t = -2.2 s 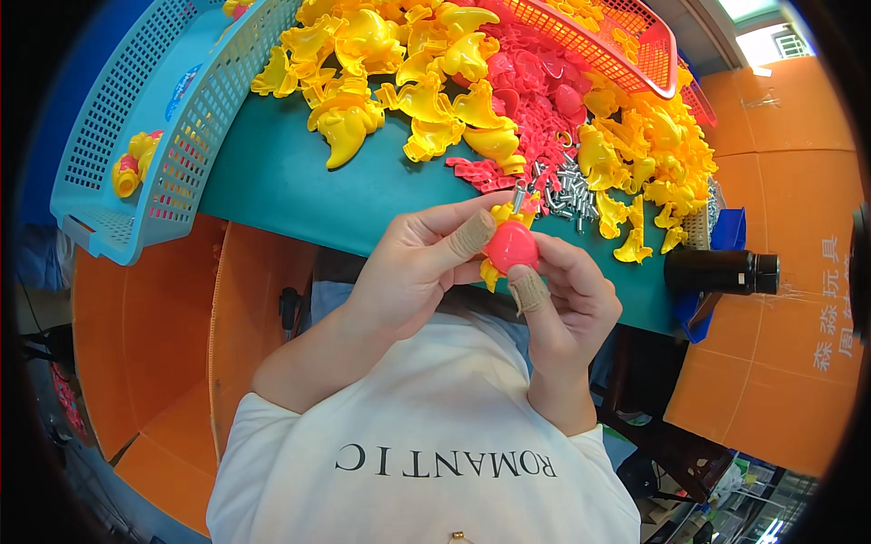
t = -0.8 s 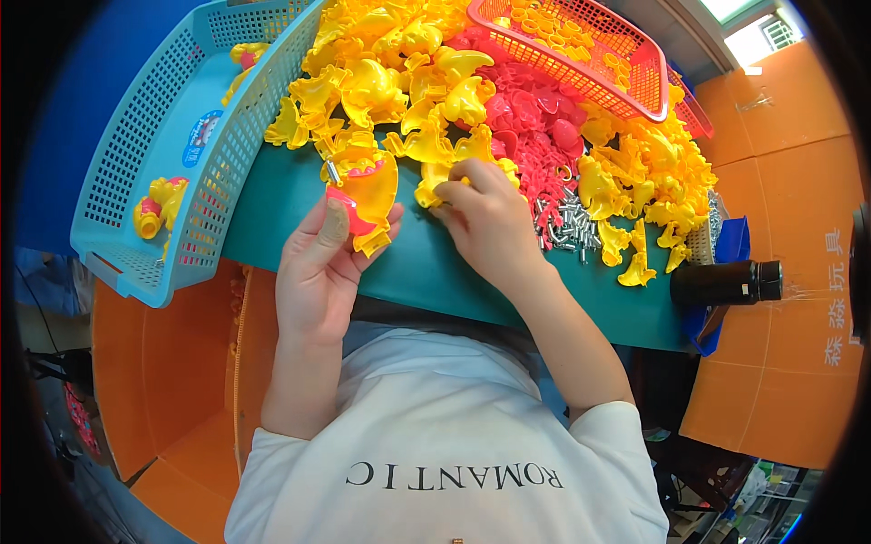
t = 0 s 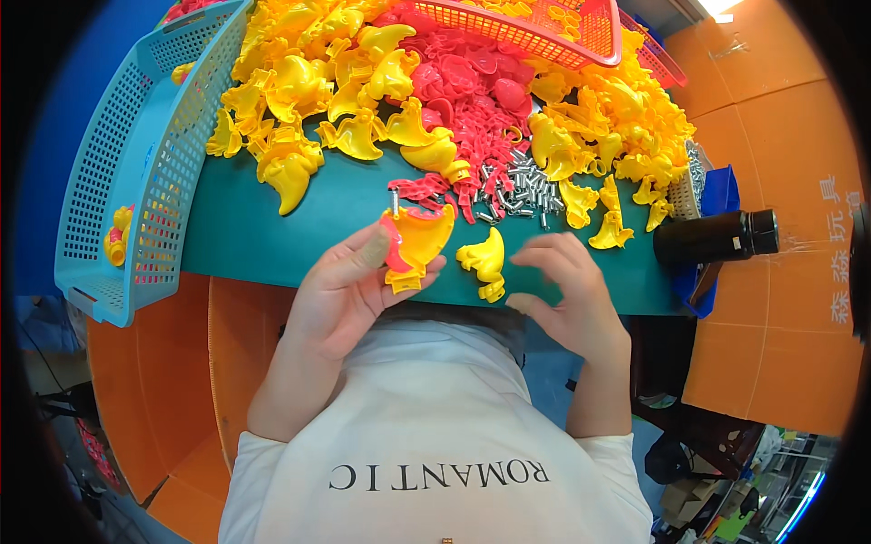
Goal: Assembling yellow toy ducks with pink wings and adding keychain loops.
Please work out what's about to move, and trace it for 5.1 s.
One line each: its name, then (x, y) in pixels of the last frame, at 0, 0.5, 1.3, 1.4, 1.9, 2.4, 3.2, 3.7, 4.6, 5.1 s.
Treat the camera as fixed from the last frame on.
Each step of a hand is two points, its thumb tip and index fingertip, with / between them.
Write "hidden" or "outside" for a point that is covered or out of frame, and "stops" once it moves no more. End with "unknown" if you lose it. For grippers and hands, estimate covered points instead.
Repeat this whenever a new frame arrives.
yellow duck toy body with pink insert and spring: (415, 245) (449, 255) (477, 266) (475, 269) (494, 291) (497, 306) (512, 322) (486, 286) (475, 279) (444, 249)
yellow duck half shell: (485, 261) (500, 267) (533, 280) (526, 280) (532, 285) (529, 302) (545, 314) (515, 279) hidden hidden
left hand: (375, 226)/(416, 222) (418, 242)/(446, 236) (477, 272)/(480, 233) (478, 271)/(479, 232) (482, 305)/(492, 237) (479, 316)/(495, 251) (492, 359)/(512, 274) (490, 338)/(496, 233) (456, 303)/(467, 251) (447, 288)/(424, 216)
right hand: (518, 297)/(521, 254) (504, 311)/(501, 239) (503, 350)/(538, 234) (498, 349)/(530, 235) (492, 358)/(527, 251) (509, 382)/(531, 270) (562, 384)/(547, 281) (506, 320)/(516, 233) (469, 297)/(470, 267) (534, 203)/(528, 178)

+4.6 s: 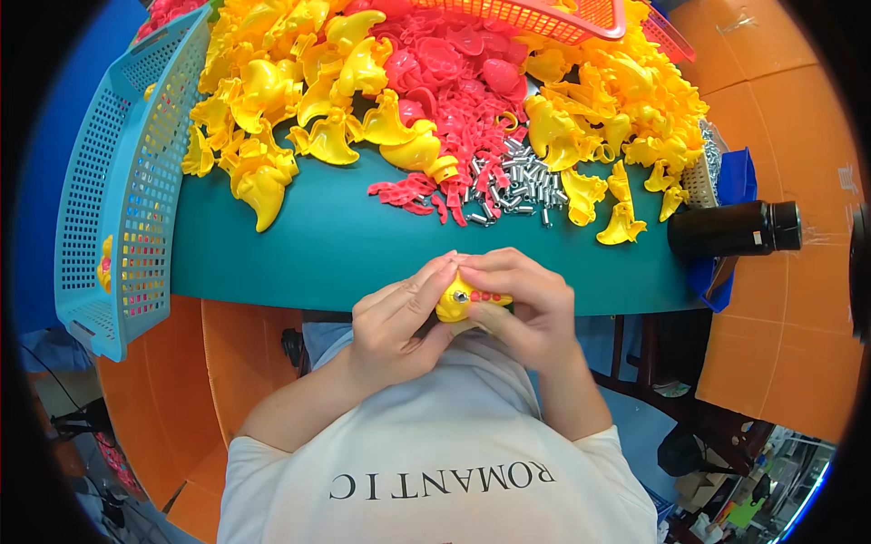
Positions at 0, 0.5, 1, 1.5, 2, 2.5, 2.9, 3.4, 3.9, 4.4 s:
yellow duck toy body with pink insert and spring: (465, 296) (421, 261) (369, 246) (399, 232) (395, 272) (391, 304) (74, 245) (106, 213) stops
small yellow ring: hidden (511, 122) (514, 123) (516, 124) (468, 298) (447, 317) hidden hidden hidden hidden
yellow duck half shell: (261, 185) (261, 185) (261, 185) (261, 185) (261, 185) (261, 185) (261, 185) (272, 181) (371, 229) (420, 265)
left hand: (450, 315)/(457, 263) (439, 302)/(408, 225) (361, 279)/(355, 211) (383, 258)/(389, 199) (408, 340)/(381, 222) (422, 386)/(395, 253) (80, 230)/(49, 252) (286, 207)/(247, 178) (383, 257)/(354, 192) (404, 261)/(408, 234)
right hand: (463, 311)/(462, 279) (532, 203)/(525, 174) (526, 133)/(525, 122) (529, 137)/(532, 127) (467, 322)/(472, 275) (431, 343)/(440, 309) (610, 228)/(613, 218) (493, 251)/(482, 264) (385, 267)/(384, 205) (432, 302)/(431, 248)

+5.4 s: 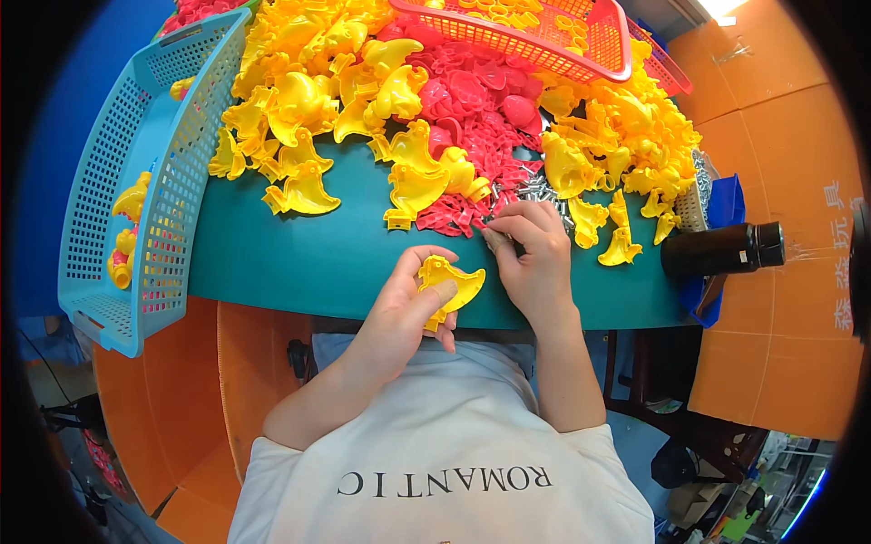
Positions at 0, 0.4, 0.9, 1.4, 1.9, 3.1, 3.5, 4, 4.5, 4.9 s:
yellow duck half shell: (448, 286) (444, 281) (443, 292) (455, 290) (458, 309) (461, 302) (452, 292) (465, 274) (473, 283) (480, 282)
small pink ridged strip: hidden hidden hidden (468, 279) (474, 301) (473, 292) (466, 279) (477, 238) stops
metal spring with loop: hidden hidden hidden hidden (466, 283) (460, 267) (447, 256) (463, 232) (471, 246) (477, 253)
pink dome piece: (519, 110) (519, 110) (519, 110) (519, 110) (519, 110) (519, 110) (519, 106) (492, 282) (476, 288) (473, 293)
left hand: (452, 285)/(453, 259) (452, 275)/(456, 259) (456, 286)/(451, 275) (464, 280)/(462, 264) (456, 286)/(472, 287) (450, 281)/(467, 280) (442, 268)/(455, 265) (430, 252)/(456, 229) (441, 267)/(465, 241) (447, 263)/(472, 245)
right hand: (490, 234)/(496, 224) (469, 282)/(468, 270) (469, 300)/(469, 285) (496, 236)/(505, 232) (481, 288)/(476, 281) (528, 148)/(531, 137) (518, 121)/(531, 111) (511, 288)/(510, 273) (490, 298)/(495, 277) (479, 308)/(491, 287)

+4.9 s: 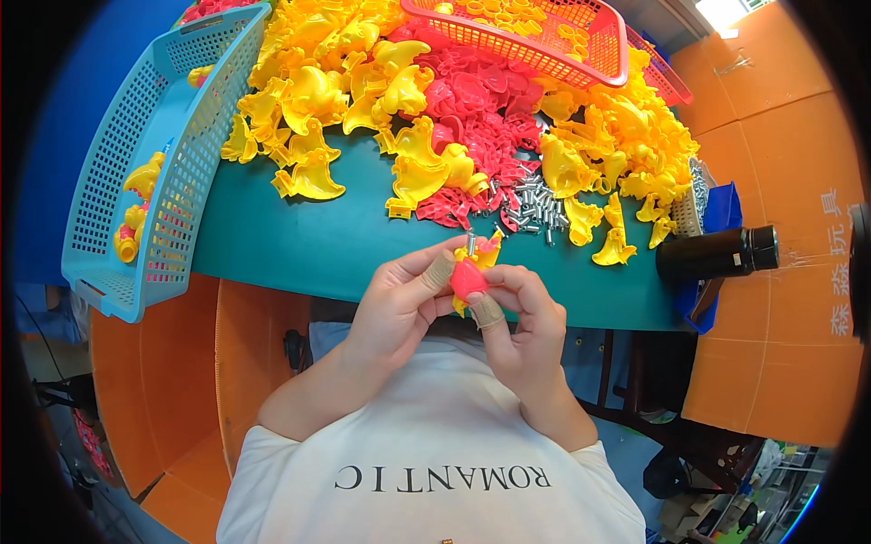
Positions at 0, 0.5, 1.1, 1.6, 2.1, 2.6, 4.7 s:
yellow duck half shell: (474, 269) (463, 259) (484, 267) (508, 287) (526, 294) (519, 299) (480, 286)
small pink ridged strip: (472, 234) (465, 232) (482, 237) (508, 261) (528, 266) (532, 270) hidden
metal spring with loop: (472, 243) (440, 225) (457, 233) (481, 250) (499, 257) (507, 261) (528, 287)
pink dome piece: (467, 280) (444, 261) (466, 267) (488, 289) (510, 301) (510, 305) (482, 289)
yellow duck half shell: (582, 220) (582, 220) (582, 220) (553, 278) (582, 313) (558, 313) (480, 265)
left hand: (443, 250)/(468, 236) (434, 250)/(460, 231) (447, 250)/(469, 244) (471, 270)/(494, 264) (502, 296)/(510, 263) (507, 306)/(509, 263) (455, 323)/(459, 279)
right hand: (472, 296)/(484, 275) (583, 254)/(600, 230) (565, 304)/(569, 319) (549, 321)/(556, 259) (548, 396)/(582, 278) (528, 381)/(564, 280) (486, 323)/(504, 254)

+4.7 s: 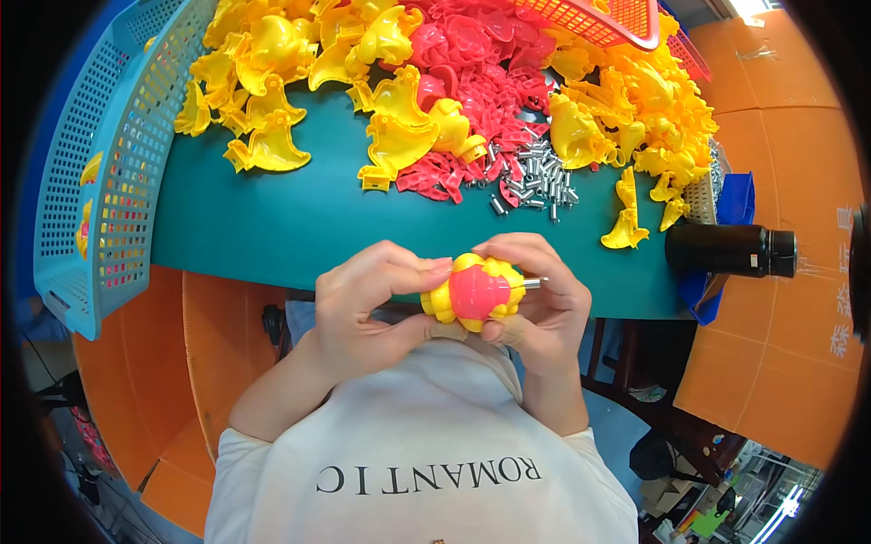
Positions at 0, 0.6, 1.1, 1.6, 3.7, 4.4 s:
yellow duck half shell: (475, 291) (442, 272) (431, 266) (425, 258) (93, 136) (93, 136)
small pink ridged strip: hidden (467, 272) (451, 270) (443, 260) hidden hidden
metal spring with loop: (532, 283) (437, 270) (420, 265) (409, 255) hidden hidden
yellow duck half shell: (397, 148) (397, 148) (397, 148) (397, 148) (514, 157) (397, 262)
left hand: (443, 316)/(448, 269) (450, 299)/(440, 248) (439, 297)/(432, 245) (439, 292)/(427, 229) outside (393, 240)/(403, 219)
right hand: (481, 328)/(505, 242) (455, 292)/(463, 252) (545, 232)/(558, 196) (618, 161)/(622, 157) (532, 176)/(542, 166) (471, 206)/(479, 199)

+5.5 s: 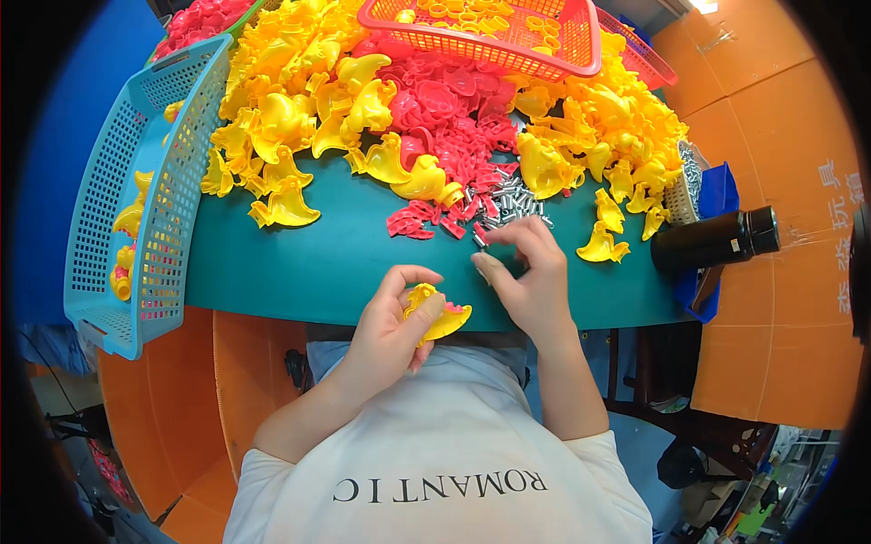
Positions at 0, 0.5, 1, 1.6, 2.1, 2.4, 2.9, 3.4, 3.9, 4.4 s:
yellow duck half shell: (437, 314) (438, 320) (440, 320) (429, 326) (440, 319) (438, 312) (438, 303) (399, 295) (400, 271) (397, 260)
small pink ridged strip: (453, 307) (453, 311) (454, 310) (453, 309) (452, 309) (456, 301) (450, 288) (405, 282) (409, 249) (401, 233)
metal spring with loop: (480, 242) (445, 295) (438, 290) (438, 287) (439, 284) (440, 275) (430, 266) (386, 257) (384, 237) (374, 232)
yellow duck half shell: (546, 166) (546, 166) (546, 166) (546, 166) (546, 166) (546, 166) (521, 168) (509, 175) (505, 171) hidden
left hand: (439, 301)/(439, 290) (434, 303)/(448, 296) (438, 301)/(453, 300) (429, 299)/(448, 301) (431, 300)/(447, 296) (432, 306)/(448, 279) (428, 307)/(440, 270) (376, 275)/(399, 261) (385, 256)/(401, 239) (396, 253)/(398, 230)
right hand: (483, 259)/(490, 245) (463, 288)/(457, 282) (446, 289)/(445, 279) (443, 338)/(425, 322) (638, 271)/(640, 253) (579, 188)/(587, 167) (561, 182)/(558, 162) (482, 176)/(481, 160) (437, 104)/(445, 100) (476, 160)/(477, 141)

